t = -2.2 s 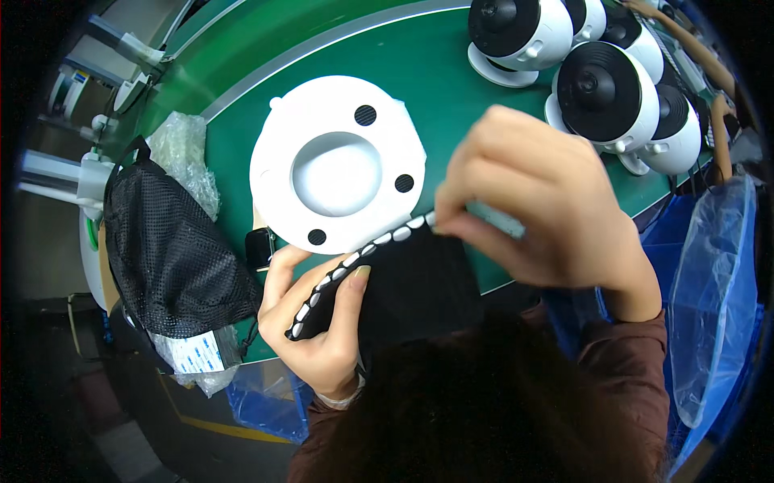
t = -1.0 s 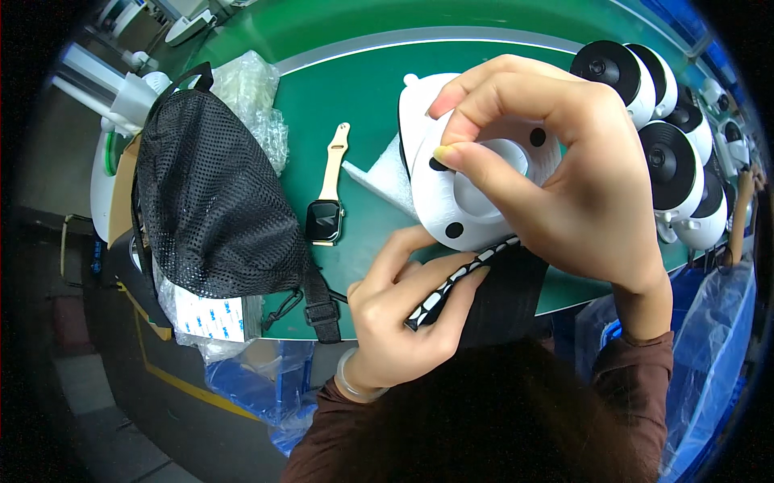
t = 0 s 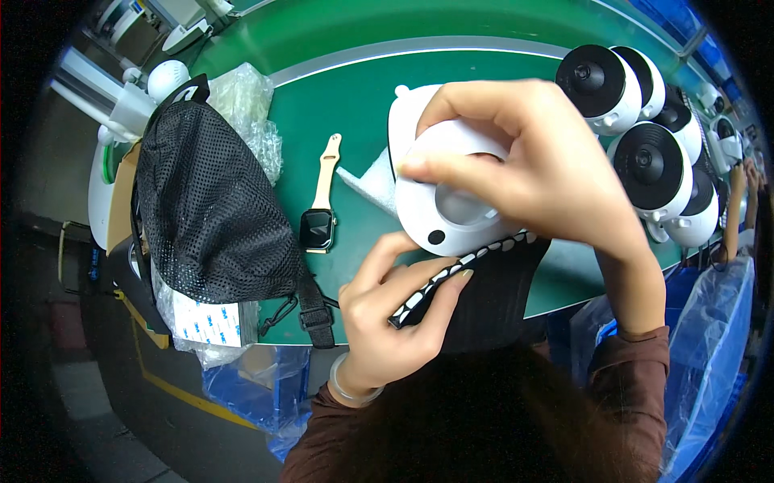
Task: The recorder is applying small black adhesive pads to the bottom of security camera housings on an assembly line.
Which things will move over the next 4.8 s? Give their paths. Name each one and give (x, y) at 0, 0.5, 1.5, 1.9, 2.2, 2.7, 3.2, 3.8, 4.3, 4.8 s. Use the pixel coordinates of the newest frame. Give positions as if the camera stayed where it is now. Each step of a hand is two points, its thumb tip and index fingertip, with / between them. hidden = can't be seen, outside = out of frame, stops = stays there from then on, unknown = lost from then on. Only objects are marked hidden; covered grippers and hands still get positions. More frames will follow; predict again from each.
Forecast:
white security camera with black face: (450, 169) (493, 49) outside outside outside outside outside outside outside hidden
white security camera with black face: (168, 81) (168, 81) (168, 81) (168, 81) (168, 81) (168, 81) (237, 13) (473, 144) (488, 152) (488, 152)
black sheet of adhesive pads: (481, 292) (474, 302) (483, 313) (487, 316) (477, 299) (461, 334) (451, 339) (466, 302) (485, 312) (520, 327)
small round black pad: (446, 86) (466, 21) hidden hidden hidden hidden hidden hidden hidden hidden
left hand: (453, 275)/(449, 257) (436, 299)/(437, 275) (456, 313)/(455, 294) (459, 316)/(460, 294) (453, 301)/(449, 281) (460, 327)/(461, 302) (458, 331)/(460, 310) (438, 302)/(433, 283) (475, 303)/(464, 281) (501, 317)/(494, 306)
right hand: (423, 163)/(440, 139) (467, 20)/(474, 45) (454, 24)/(425, 21) outside (331, 14)/(321, 10) (285, 76)/(269, 72) (258, 45)/(265, 26) (431, 122)/(441, 99) (519, 320)/(535, 253) (546, 322)/(552, 292)

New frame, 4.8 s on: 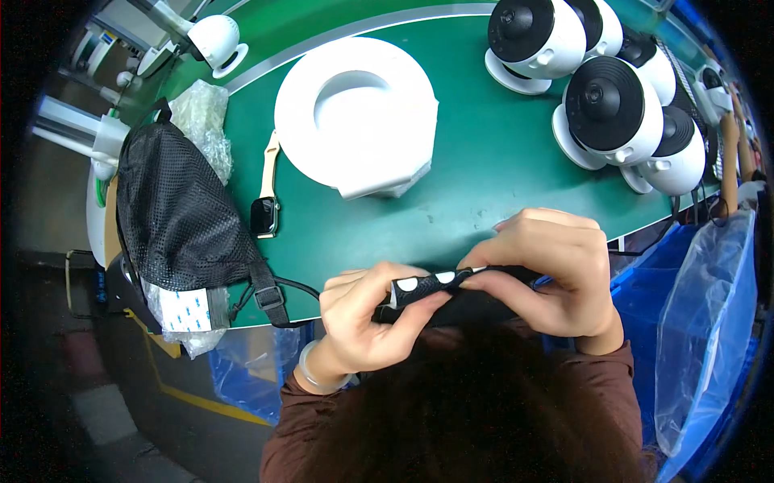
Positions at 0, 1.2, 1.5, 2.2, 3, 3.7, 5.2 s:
white security camera with black face: (356, 116) (356, 119) (365, 116) (354, 127) (338, 150) (338, 150) (352, 143)
black sheet of adhesive pads: (450, 296) (422, 264) (423, 267) (426, 267) (410, 299) (398, 269) (424, 287)
small round black pad: hidden (360, 166) (350, 173) (339, 204) stops
left hand: (431, 286)/(419, 275) (384, 224)/(381, 205) (392, 225)/(392, 208) (384, 247)/(383, 229) (371, 283)/(372, 269) (348, 272)/(353, 257) (360, 292)/(363, 273)
right hand: (482, 290)/(481, 255) (389, 158)/(386, 143) (377, 163)/(371, 151) (386, 140)/(380, 94) (428, 272)/(417, 256) (429, 288)/(404, 279) (435, 151)/(443, 141)

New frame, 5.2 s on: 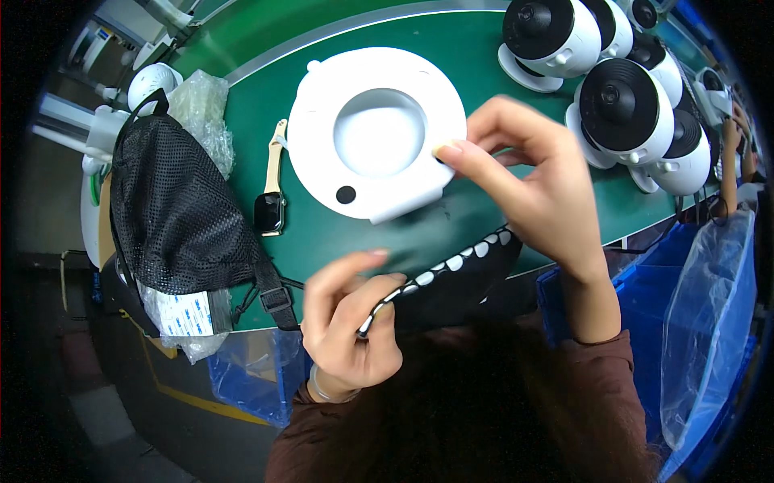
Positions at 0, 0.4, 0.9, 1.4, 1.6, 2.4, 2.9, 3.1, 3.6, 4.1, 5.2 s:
black sheet of adhesive pads: (450, 287) (439, 298) (437, 286) (435, 267) (444, 256) (444, 256) (442, 257) (443, 257) (442, 257) (443, 256) (426, 307)
small round black pad: hidden hidden hidden (479, 98) (449, 74) (426, 82) (427, 80) (423, 82) stops
left hand: (382, 293)/(386, 273) (405, 281)/(399, 263) (404, 269)/(399, 263) (377, 253)/(375, 238) (392, 238)/(387, 226) (395, 241)/(388, 228) (397, 242)/(390, 229) (399, 241)/(392, 228) (400, 241)/(393, 228) (399, 240)/(393, 226) (384, 293)/(386, 269)
right hand: (466, 145)/(472, 136) (457, 272)/(456, 249) (468, 256)/(466, 248) (495, 104)/(496, 96) (461, 65)/(467, 70) (444, 72)/(451, 73) (438, 73)/(443, 74) (438, 73)/(446, 74) (437, 70)/(445, 72) (437, 76)/(450, 79) (472, 276)/(466, 263)

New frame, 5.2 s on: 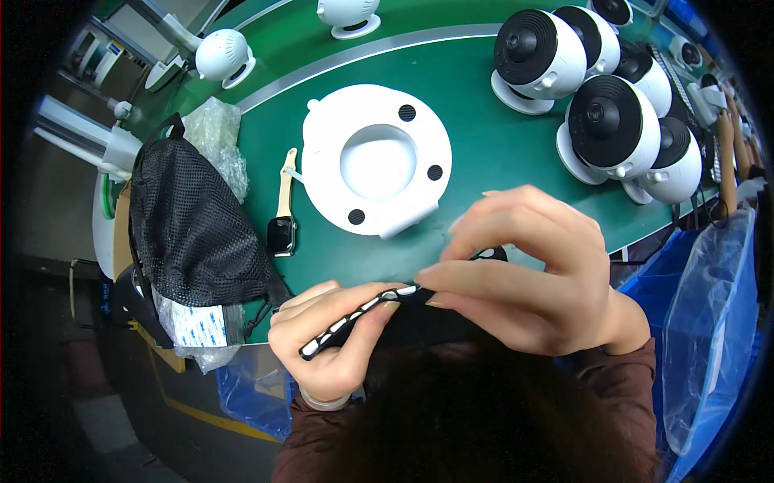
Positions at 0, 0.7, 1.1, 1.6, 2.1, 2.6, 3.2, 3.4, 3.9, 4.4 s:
white security camera with black face: (376, 159) (376, 159) (383, 154) (368, 159) (329, 151) (244, 27) (278, 25) (275, 14) stops
white security camera with black face: hidden hidden hidden hidden hidden (145, 107) (145, 107) (145, 107) (145, 107) (179, 94)
black sheet of adhesive pads: (417, 316) (393, 292) (435, 272) (436, 275) (435, 264) (406, 298) (405, 303) (420, 311) (414, 321) (389, 341)
left hand: (382, 305)/(383, 283) (359, 272)/(352, 255) (408, 254)/(400, 233) (411, 256)/(404, 235) (406, 250)/(398, 229) (381, 303)/(376, 278) (390, 307)/(387, 287) (395, 314)/(394, 287) (385, 337)/(386, 301) (377, 347)/(382, 309)
right hand: (459, 288)/(449, 275) (394, 243)/(394, 225) (367, 133)/(370, 122) (343, 153)/(345, 138) (332, 154)/(335, 127) (234, 39)/(242, 32) (345, 37)/(330, 44) (334, 13)/(333, 19) (243, 95)/(234, 98) (222, 107)/(210, 109)

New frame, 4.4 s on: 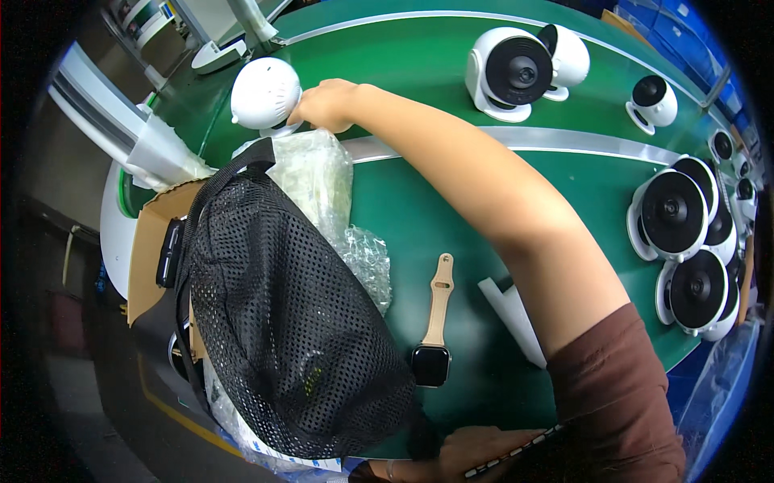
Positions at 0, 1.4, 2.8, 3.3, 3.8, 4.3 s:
white security camera with black face: (266, 95) (631, 382) (633, 356) (629, 355) (620, 348) (624, 343)
black sheet of adhesive pads: (520, 455) (572, 451) (590, 422) (590, 425) (586, 423) (581, 440)
left hand: (500, 457)/(522, 433) (551, 446)/(563, 436) (583, 400)/(595, 391) (585, 400)/(597, 392) (579, 400)/(592, 390) (550, 438)/(559, 424)
right hand: (314, 131)/(293, 125) (615, 447)/(643, 417) (620, 379)/(624, 371) (619, 376)/(623, 368) (628, 364)/(634, 348) (612, 425)/(623, 411)

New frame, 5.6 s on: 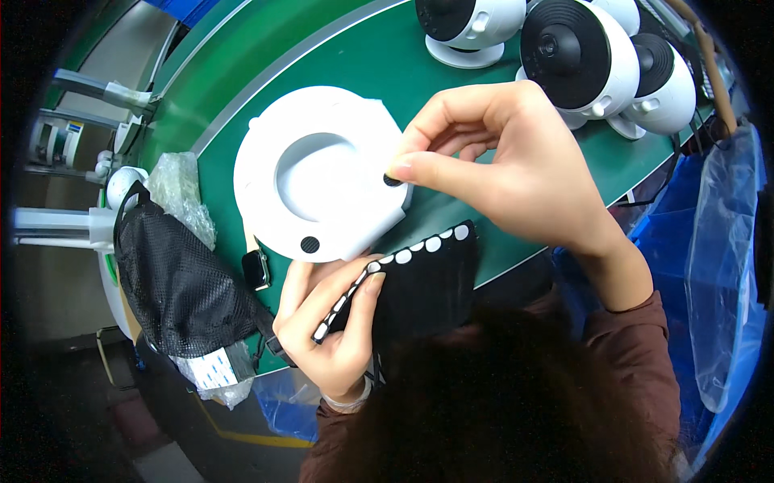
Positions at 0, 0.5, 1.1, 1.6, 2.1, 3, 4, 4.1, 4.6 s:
black sheet of adhesive pads: (417, 284) (418, 285) (420, 290) (406, 328) (453, 304) (420, 306) (435, 328) (435, 329) (420, 324)
left hand: (371, 276)/(361, 256) (372, 276)/(365, 253) (374, 288)/(371, 269) (372, 326)/(356, 306) (375, 302)/(370, 295) (365, 301)/(365, 280) (386, 299)/(384, 295) (387, 298)/(384, 296) (374, 295)/(368, 291)
right hand: (403, 167)/(410, 161) (403, 166)/(413, 159) (395, 176)/(404, 138) (445, 290)/(431, 258) (434, 179)/(430, 157) (441, 288)/(433, 250) (428, 288)/(423, 276) (430, 288)/(423, 279) (412, 286)/(410, 274)

